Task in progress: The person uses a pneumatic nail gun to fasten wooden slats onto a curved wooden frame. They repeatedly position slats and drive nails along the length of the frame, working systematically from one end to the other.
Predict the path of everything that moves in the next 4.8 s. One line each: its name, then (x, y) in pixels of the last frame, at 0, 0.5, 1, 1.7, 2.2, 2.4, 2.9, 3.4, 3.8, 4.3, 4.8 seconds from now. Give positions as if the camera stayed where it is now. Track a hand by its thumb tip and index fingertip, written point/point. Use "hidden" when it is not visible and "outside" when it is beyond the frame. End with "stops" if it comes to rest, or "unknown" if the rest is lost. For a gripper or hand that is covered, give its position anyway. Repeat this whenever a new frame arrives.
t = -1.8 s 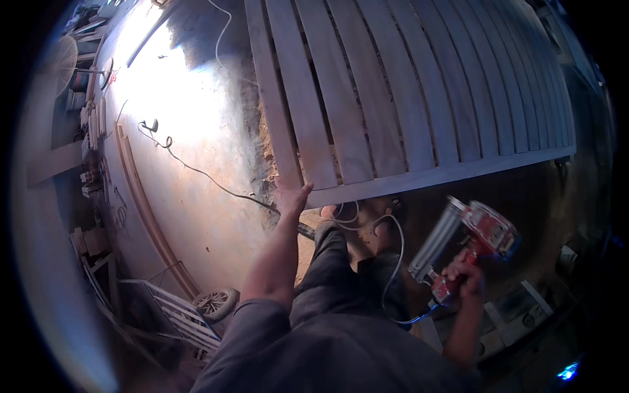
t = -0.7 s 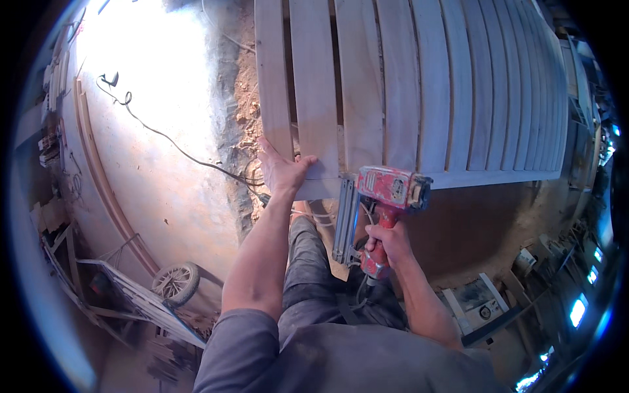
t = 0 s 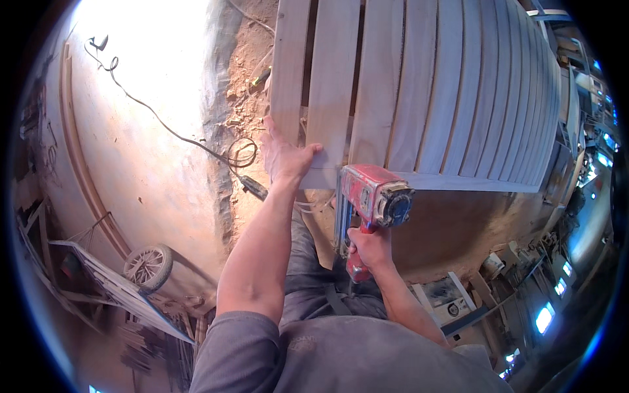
red pneumatic nail gun: (370, 204) (358, 204) (355, 204) (409, 218) (415, 213) (407, 206) (406, 206) (404, 213) (408, 209) (379, 218) (359, 224)
thin white air hose: (316, 204) hidden hidden (335, 203) (355, 206) (352, 201) hidden hidden hidden (346, 198) (400, 230)
left hand: (316, 148)/(263, 118) (315, 148)/(267, 113) (316, 149)/(268, 112) (345, 143)/(305, 99) (348, 144)/(313, 98) (345, 144)/(311, 98) (362, 138)/(376, 120) (366, 138)/(381, 126) (365, 133)/(377, 125) (368, 134)/(381, 125) (370, 135)/(383, 126)
right hand: (351, 231)/(353, 230) (341, 235)/(345, 231) (333, 235)/(337, 231) (386, 238)/(391, 223) (396, 229)/(395, 226) (391, 228)/(389, 215) (388, 229)/(389, 225) (385, 231)/(386, 220) (388, 231)/(388, 224) (364, 243)/(373, 230) (351, 251)/(359, 234)

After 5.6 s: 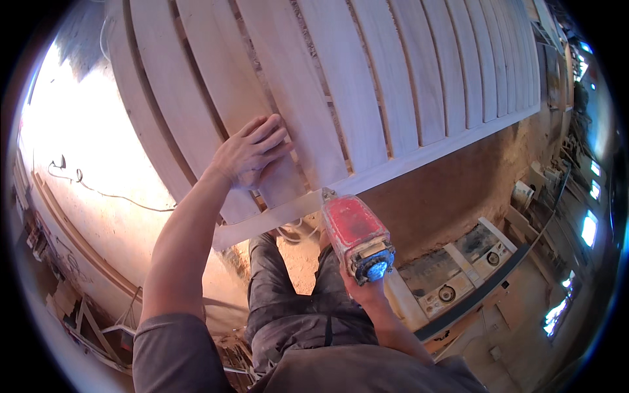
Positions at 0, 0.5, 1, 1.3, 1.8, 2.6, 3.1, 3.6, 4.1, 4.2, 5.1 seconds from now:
red pneumatic nail gun: (356, 233) (357, 230) (373, 225) (358, 225) (358, 212) (358, 229) (362, 228) (395, 215) (396, 215) (399, 214) (385, 218)
thin white air hose: (295, 237) (302, 230) (308, 227) (309, 226) (341, 224) (391, 219) (395, 233) (414, 225) (435, 214) (444, 202) (424, 214)
left hand: (274, 162)/(287, 144) (272, 166)/(288, 143) (270, 166)/(286, 143) (267, 168)/(281, 146) (267, 171)/(281, 149) (289, 147)/(307, 127) (329, 124)/(324, 114) (334, 123)/(328, 113) stops
right hand: (337, 268)/(341, 250) (336, 261)/(341, 248) (352, 256)/(358, 236) (349, 267)/(356, 242) (337, 220)/(343, 200) (369, 247)/(353, 234) (358, 248)/(356, 233) (376, 237)/(380, 223) (394, 240)/(405, 216) (401, 238)/(410, 211) (368, 248)/(371, 232)

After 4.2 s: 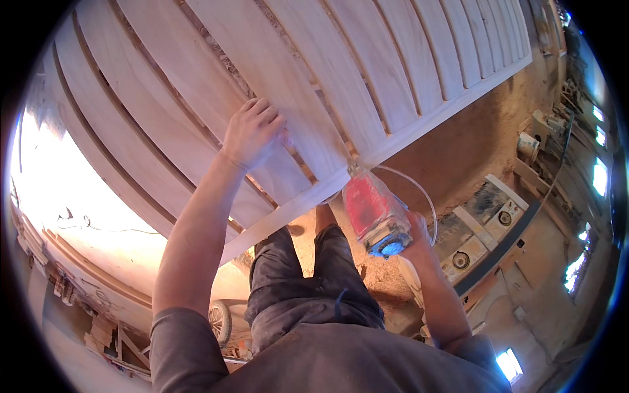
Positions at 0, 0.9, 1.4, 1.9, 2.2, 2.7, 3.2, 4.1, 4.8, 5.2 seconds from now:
red pneumatic nail gun: (374, 212) (361, 218) (353, 219) (393, 188) (388, 195) (399, 187) (414, 183) (423, 167) (435, 155) (441, 157)
thin white air hose: (423, 193) (405, 206) (396, 213) (351, 187) (354, 185) (359, 181) (364, 177) (384, 169) (397, 164) (399, 158)
left hand: (283, 134)/(275, 128) (289, 134)/(277, 125) (284, 133)/(277, 123) (338, 130)/(349, 95) (338, 131)/(339, 78) (339, 135)/(338, 76) (339, 135)/(339, 76) (338, 138)/(335, 78) (370, 115)/(338, 63) (369, 118)/(334, 65)
right hand: (379, 237)/(386, 208) (346, 250)/(348, 234) (349, 247)/(350, 228) (376, 222)/(384, 200) (376, 227)/(383, 200) (386, 220)/(387, 224) (394, 221)/(396, 205) (411, 197)/(413, 192) (423, 188)/(423, 175) (433, 187)/(436, 170)

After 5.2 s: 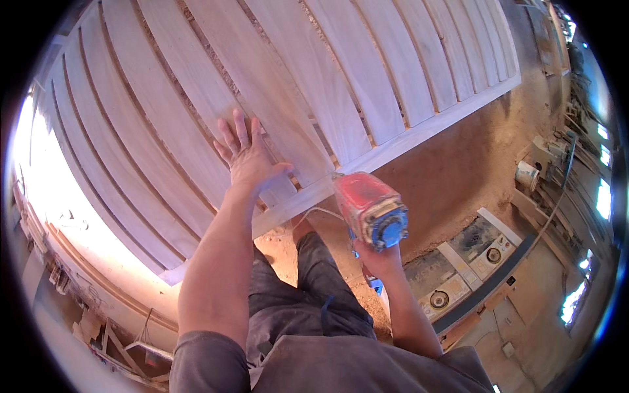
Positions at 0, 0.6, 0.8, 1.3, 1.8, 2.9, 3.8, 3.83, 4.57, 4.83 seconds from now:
red pneumatic nail gun: (370, 208) (380, 198) (381, 198) (399, 186) (417, 179) (430, 180) (441, 166) (441, 165) (450, 167) (444, 166)
thin white air hose: (319, 209) (330, 202) (335, 211) (343, 198) (366, 178) (370, 188) hidden hidden hidden hidden
right hand: (356, 241)/(363, 222) (366, 229)/(373, 207) (369, 229)/(375, 207) (384, 218)/(391, 202) (404, 210)/(406, 207) (412, 212)/(416, 197) (430, 192)/(434, 180) (432, 189)/(436, 177) (443, 199)/(443, 180) (442, 187)/(438, 177)

